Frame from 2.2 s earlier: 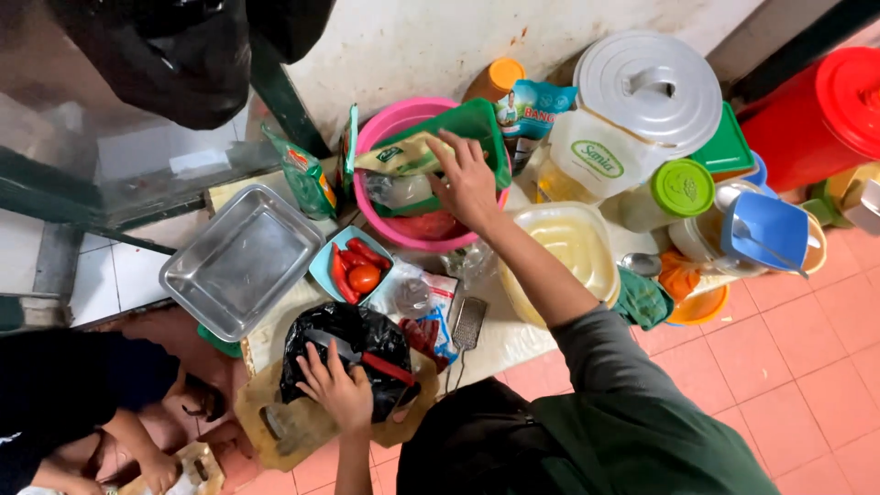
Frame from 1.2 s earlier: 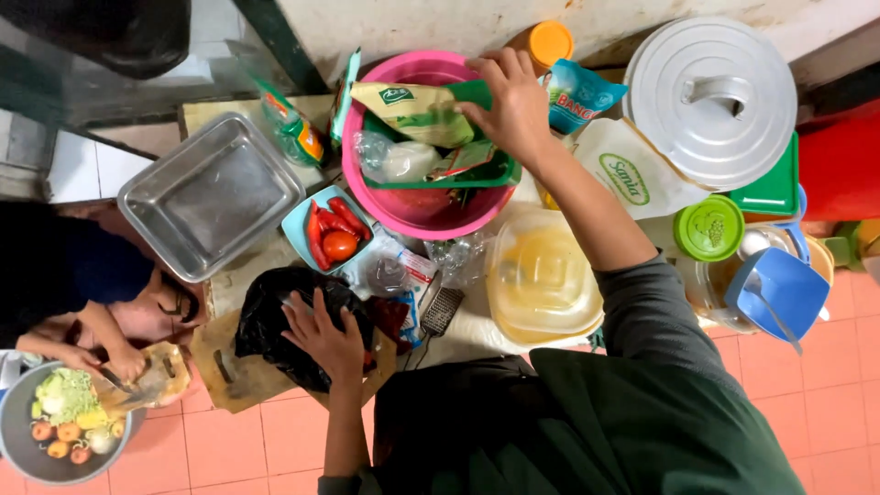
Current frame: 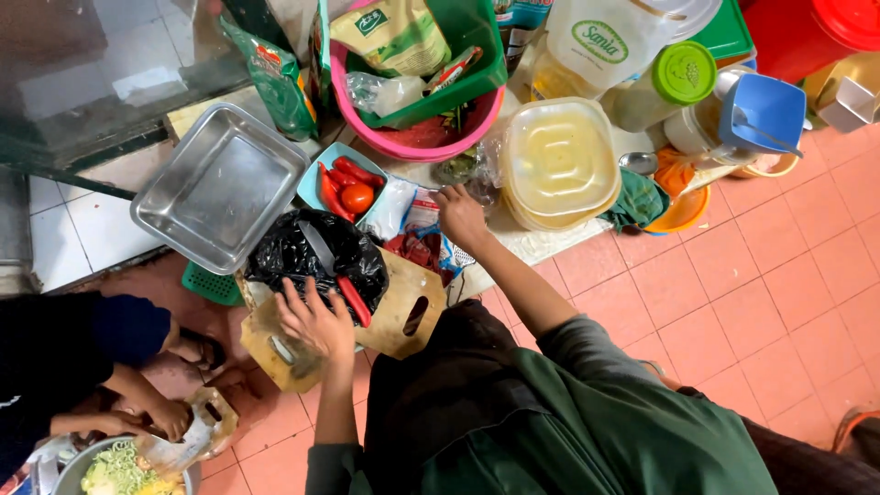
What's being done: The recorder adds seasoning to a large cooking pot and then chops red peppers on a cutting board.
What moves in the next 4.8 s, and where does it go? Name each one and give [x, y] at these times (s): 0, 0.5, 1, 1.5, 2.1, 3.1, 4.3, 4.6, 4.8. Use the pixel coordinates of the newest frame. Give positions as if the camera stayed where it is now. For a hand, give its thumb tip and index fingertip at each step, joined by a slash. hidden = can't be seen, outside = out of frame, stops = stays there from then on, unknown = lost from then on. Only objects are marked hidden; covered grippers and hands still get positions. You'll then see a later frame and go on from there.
white and red Sasa seasoning packet: [424, 214] [424, 214] [427, 198] [323, 278] [250, 355] [309, 297] [309, 297] [319, 287] [314, 302]
red-handled knife: [334, 271] [334, 271] [334, 271] [334, 271] hidden [381, 255] [406, 293] [395, 295] [393, 285]
black plastic bag: [316, 264] [309, 273] [309, 273] [322, 266] [337, 257] [253, 325] [243, 292] stops
left hand: [330, 290]/[310, 278] [430, 335]/[417, 288] [433, 331]/[417, 284] [293, 309]/[290, 295] [227, 380]/[231, 373] [225, 338]/[229, 315] [278, 300]/[258, 287] [293, 286]/[286, 285] [310, 293]/[309, 292]
right hand: [444, 210]/[434, 197] [410, 206]/[406, 176] [439, 189]/[448, 174] [394, 253]/[388, 244] [386, 278]/[377, 251] [398, 284]/[401, 273] [394, 317]/[405, 307] [396, 327]/[405, 323] [392, 316]/[401, 310]

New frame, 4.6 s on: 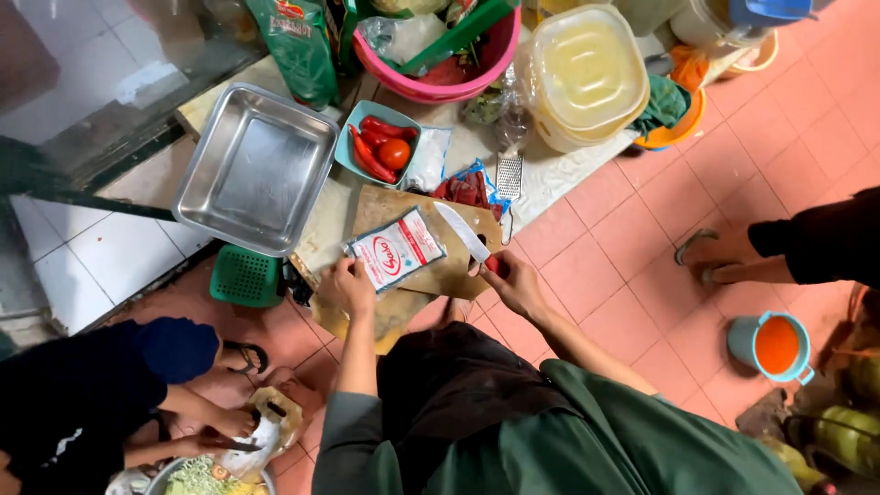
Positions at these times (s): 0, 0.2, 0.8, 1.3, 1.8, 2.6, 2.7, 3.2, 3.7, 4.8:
white and red Sasa seasoning packet: [396, 249] [419, 249] [458, 247] [454, 259] [459, 262] [455, 263] [456, 262] [457, 259] [460, 266] [457, 260]
red-handled knife: [470, 241] [474, 230] [439, 206] [426, 224] [456, 235] [429, 237] [426, 234] [424, 215] [445, 227] [445, 227]
left hand: [360, 259]/[352, 261] [397, 251]/[396, 250] [428, 250]/[432, 246] [421, 253]/[425, 244] [430, 249]/[430, 241] [438, 253]/[437, 252] [437, 255]/[437, 253] [442, 249]/[432, 243] [441, 251]/[437, 255] [448, 257]/[447, 253]
right hand: [483, 270]/[488, 266] [479, 258]/[485, 252] [443, 238]/[448, 225] [441, 237]/[448, 227] [460, 250]/[452, 220] [446, 244]/[445, 234] [445, 242]/[444, 232] [453, 227]/[438, 206] [441, 247]/[441, 243] [440, 230]/[440, 235]

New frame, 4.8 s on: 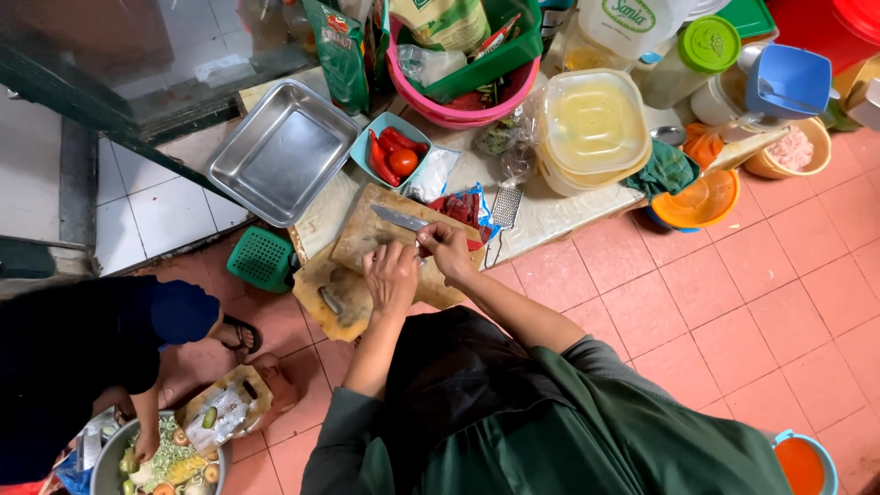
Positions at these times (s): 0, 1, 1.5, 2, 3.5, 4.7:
white and red Sasa seasoning packet: [417, 253] [407, 282] [324, 261] [433, 257] [401, 261] [375, 261]
red-handled knife: [424, 227] [412, 233] [433, 234] [433, 234] [433, 234] [404, 239]
left hand: [414, 252]/[414, 249] [391, 276]/[385, 281] [317, 269]/[309, 269] [404, 253]/[400, 250] [377, 265]/[371, 261] [363, 262]/[357, 256]
right hand: [420, 232]/[420, 238] [442, 223]/[435, 234] [356, 254]/[346, 239] [432, 285]/[441, 226] [408, 266]/[403, 256] [430, 265]/[427, 244]

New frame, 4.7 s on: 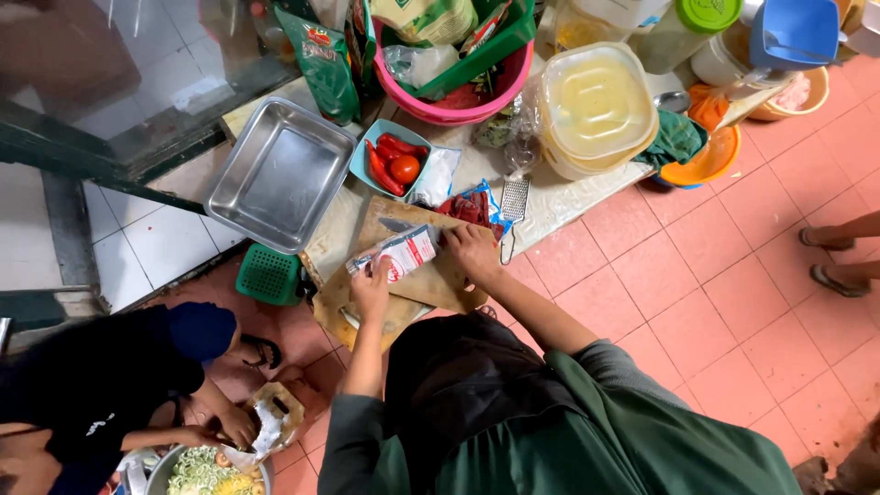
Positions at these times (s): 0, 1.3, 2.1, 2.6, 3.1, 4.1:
white and red Sasa seasoning packet: [396, 254] [419, 236] [404, 264] [411, 264] [412, 248] [449, 231]
red-handled knife: [429, 231] [447, 185] [391, 233] [382, 240] [435, 212] [469, 185]
left hand: [384, 258]/[377, 253] [404, 253]/[404, 247] [403, 250]/[396, 248] [406, 255]/[399, 252] [383, 258]/[384, 255] [311, 243]/[296, 237]
right hand: [453, 250]/[446, 229] [444, 222]/[447, 223] [412, 253]/[411, 244] [407, 260]/[408, 241] [447, 219]/[457, 191] [492, 223]/[488, 222]

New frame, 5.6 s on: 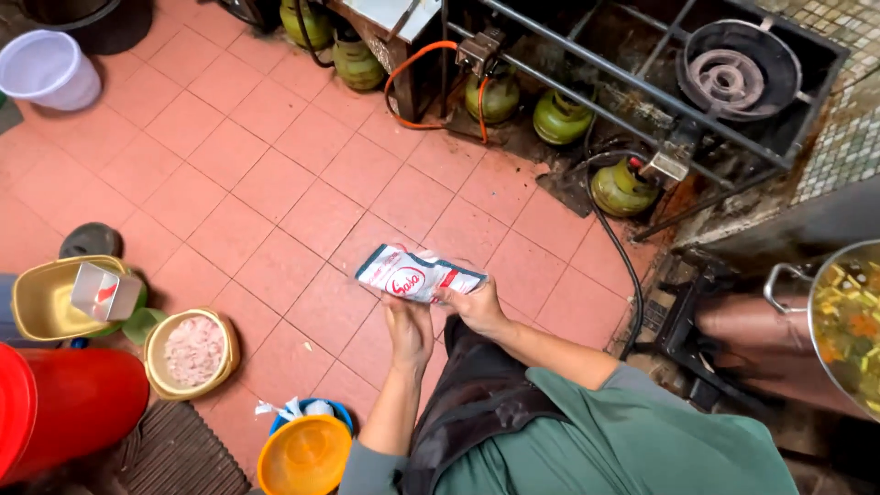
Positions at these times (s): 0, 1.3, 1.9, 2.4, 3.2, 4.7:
white and red Sasa seasoning packet: [417, 276] [415, 65] [437, 49] [438, 56] [444, 59] [463, 71]
metal ladle with black handle: hidden [497, 44] [497, 44] [497, 44] [497, 44] [531, 45]
left hand: [384, 298]/[396, 257] [413, 67]/[409, 57] [438, 39]/[432, 29] [435, 41]/[436, 40] [445, 46]/[444, 42] [446, 58]/[467, 54]
right hand: [435, 290]/[434, 268] [429, 81]/[439, 61] [448, 64]/[449, 66] [449, 68]/[450, 72] [454, 71]/[455, 76] [566, 132]/[574, 105]

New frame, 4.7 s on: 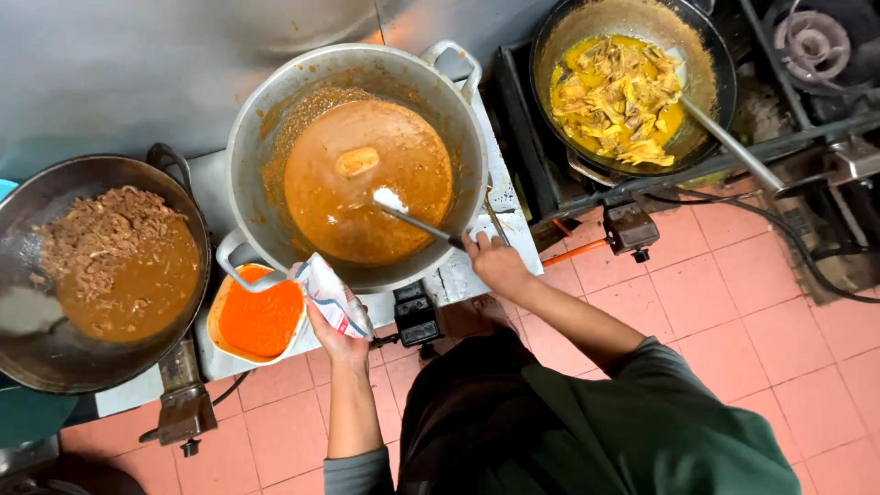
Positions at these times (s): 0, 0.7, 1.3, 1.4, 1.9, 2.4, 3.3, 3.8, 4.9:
white and red Sasa seasoning packet: [334, 296] [377, 287] [376, 284] [377, 290] [368, 293] [380, 292] outside outside outside
metal ladle with black handle: [424, 227] [478, 205] [500, 114] [497, 137] [425, 148] [357, 189] hidden hidden hidden
left hand: [304, 301]/[322, 278] [356, 283]/[372, 266] [355, 282]/[370, 265] [355, 286]/[371, 271] [349, 284]/[368, 272] [363, 279]/[384, 272] outside/[640, 471] outside outside
right hand: [484, 257]/[469, 233] [521, 226]/[531, 239] [547, 171]/[567, 162] [534, 183]/[554, 177] [449, 194]/[464, 189] [421, 258]/[407, 234] outside outside outside

